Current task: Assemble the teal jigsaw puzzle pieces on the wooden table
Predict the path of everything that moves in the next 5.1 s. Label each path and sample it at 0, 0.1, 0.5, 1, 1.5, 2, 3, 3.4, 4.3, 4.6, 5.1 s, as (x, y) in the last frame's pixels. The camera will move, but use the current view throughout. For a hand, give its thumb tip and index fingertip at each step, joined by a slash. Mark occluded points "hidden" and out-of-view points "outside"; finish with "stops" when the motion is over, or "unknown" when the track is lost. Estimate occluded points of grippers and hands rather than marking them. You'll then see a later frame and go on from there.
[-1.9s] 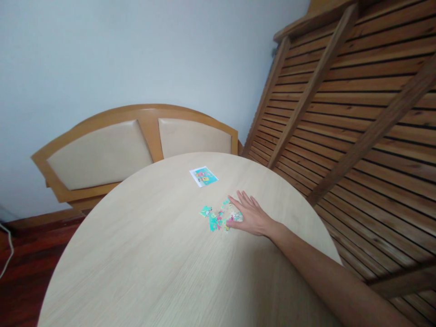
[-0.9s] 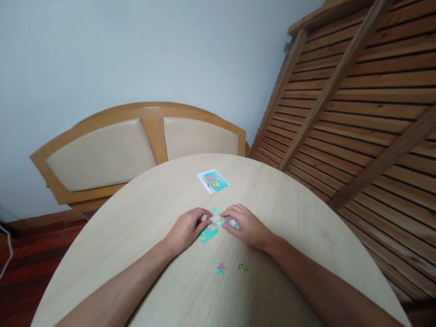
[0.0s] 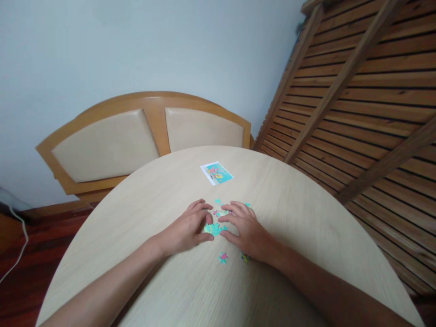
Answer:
pile of teal jigsaw puzzle pieces: (218, 223) (218, 223) (218, 222) (217, 222) (223, 218) (229, 223) (229, 221) (229, 226) (226, 222) (224, 222) (222, 222)
left hand: (214, 238)/(211, 227) (214, 236)/(212, 227) (213, 229)/(216, 223) (214, 226)/(218, 223) (211, 230)/(210, 227) (224, 234)/(233, 220) (227, 236)/(232, 226) (227, 233)/(230, 228) (212, 214)/(217, 208) (212, 215)/(216, 217) (214, 215)/(215, 209)
right hand: (222, 232)/(218, 223) (221, 233)/(218, 226) (221, 235)/(219, 229) (222, 231)/(224, 229) (234, 226)/(231, 211) (239, 223)/(230, 219) (241, 230)/(243, 217) (233, 229)/(232, 224) (238, 210)/(231, 205) (231, 218)/(227, 210) (229, 216)/(226, 214)

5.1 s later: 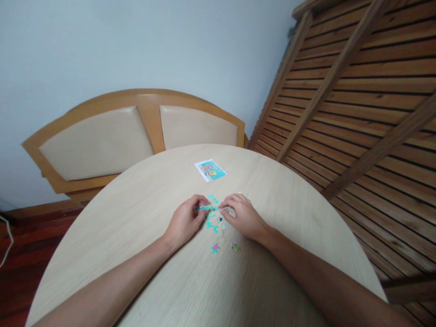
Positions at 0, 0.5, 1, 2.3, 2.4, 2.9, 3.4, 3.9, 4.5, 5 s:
pile of teal jigsaw puzzle pieces: (215, 216) (216, 218) (216, 220) (214, 218) (215, 218) (220, 221) (222, 225) (221, 225) (220, 221) (220, 219)
left hand: (207, 209)/(208, 204) (214, 214)/(212, 213) (220, 220)/(216, 219) (195, 207)/(200, 204) (194, 204)/(199, 203) (206, 210)/(210, 198) (220, 239)/(229, 224) (219, 228)/(224, 215) (209, 213)/(213, 214) (204, 211)/(207, 202)
right hand: (221, 211)/(219, 208) (217, 215)/(214, 211) (218, 215)/(217, 216) (236, 202)/(230, 200) (240, 205)/(239, 194) (234, 216)/(224, 211) (231, 218)/(228, 212) (229, 210)/(227, 213) (240, 219)/(236, 209) (243, 204)/(240, 205)

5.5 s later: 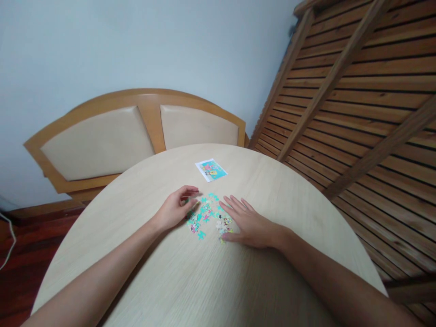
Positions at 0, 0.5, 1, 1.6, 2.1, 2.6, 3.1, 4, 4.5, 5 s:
pile of teal jigsaw puzzle pieces: (212, 219) (212, 218) (213, 218) (212, 218) (204, 219) (203, 220) (208, 218) (211, 219) (188, 221) (164, 200)
left hand: (196, 198)/(199, 192) (205, 212)/(209, 211) (209, 218)/(214, 214) (204, 208)/(204, 212) (190, 219)/(196, 213) (190, 217)/(194, 207) (189, 216)/(187, 216) (201, 204)/(204, 196) (187, 188)/(195, 181) (153, 173)/(161, 175)
right hand: (221, 240)/(218, 203) (214, 231)/(213, 210) (217, 223)/(216, 218) (217, 223)/(215, 222) (217, 231)/(211, 214) (219, 220)/(213, 208) (234, 216)/(226, 210) (218, 253)/(216, 202) (175, 245)/(186, 199) (170, 182)/(170, 185)

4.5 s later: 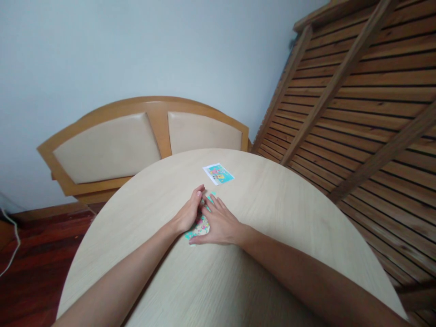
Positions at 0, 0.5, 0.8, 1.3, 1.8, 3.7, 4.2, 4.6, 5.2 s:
pile of teal jigsaw puzzle pieces: (201, 223) (176, 203) (179, 204) (168, 203) (164, 196) (172, 200) (172, 200) (172, 200) (174, 196)
left hand: (199, 191)/(205, 185) (166, 176)/(171, 179) (176, 184)/(183, 185) (162, 176)/(175, 179) (194, 202)/(195, 192) (221, 213)/(222, 202) (221, 215)/(221, 199) (220, 215)/(220, 199) (192, 194)/(179, 185)
right hand: (189, 247)/(196, 202) (182, 185)/(181, 188) (178, 206)/(186, 188) (154, 214)/(167, 187) (223, 190)/(221, 186) unknown

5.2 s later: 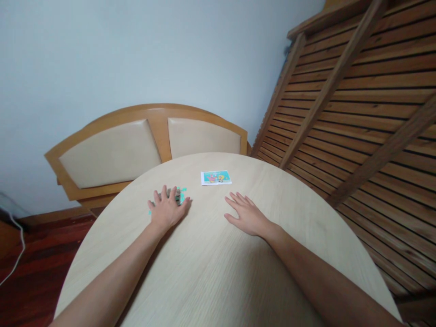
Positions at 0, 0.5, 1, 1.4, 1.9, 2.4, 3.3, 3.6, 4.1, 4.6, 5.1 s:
pile of teal jigsaw puzzle pieces: (171, 200) (177, 197) (179, 198) (214, 218) (212, 222) (209, 223) (212, 222) stops
left hand: (189, 198)/(177, 188) (189, 195)/(179, 185) (193, 199)/(189, 188) (221, 228)/(221, 207) (199, 191)/(209, 193) (190, 200)/(186, 197) (203, 234)/(207, 208) (208, 228)/(208, 212) (206, 226)/(209, 223) (204, 213)/(205, 215) (193, 209)/(196, 210)
right hand: (225, 216)/(225, 198) (225, 215)/(226, 198) (225, 216)/(226, 199) (228, 210)/(225, 199) (228, 207)/(224, 203) (216, 228)/(212, 210) (227, 212)/(218, 209) (232, 209)/(222, 209) (231, 214)/(224, 211) (233, 213)/(230, 215) (236, 223)/(234, 224)

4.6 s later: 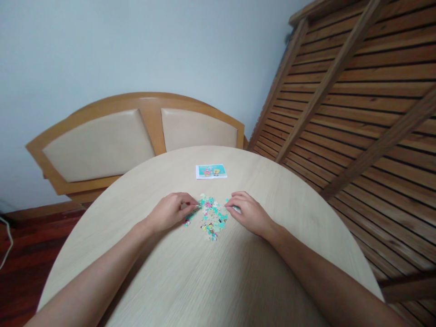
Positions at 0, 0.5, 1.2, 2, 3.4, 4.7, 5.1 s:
left hand: (198, 207)/(199, 209) (187, 203)/(190, 204) (204, 224)/(207, 225) (202, 220)/(203, 225) (202, 211)/(205, 212) (197, 204)/(204, 201) (190, 200)/(194, 202)
right hand: (228, 207)/(225, 208) (231, 217)/(229, 218) (232, 213)/(228, 211) (228, 213)/(225, 212) (225, 215)/(221, 213) (221, 214)/(215, 206) (222, 208)/(219, 201)

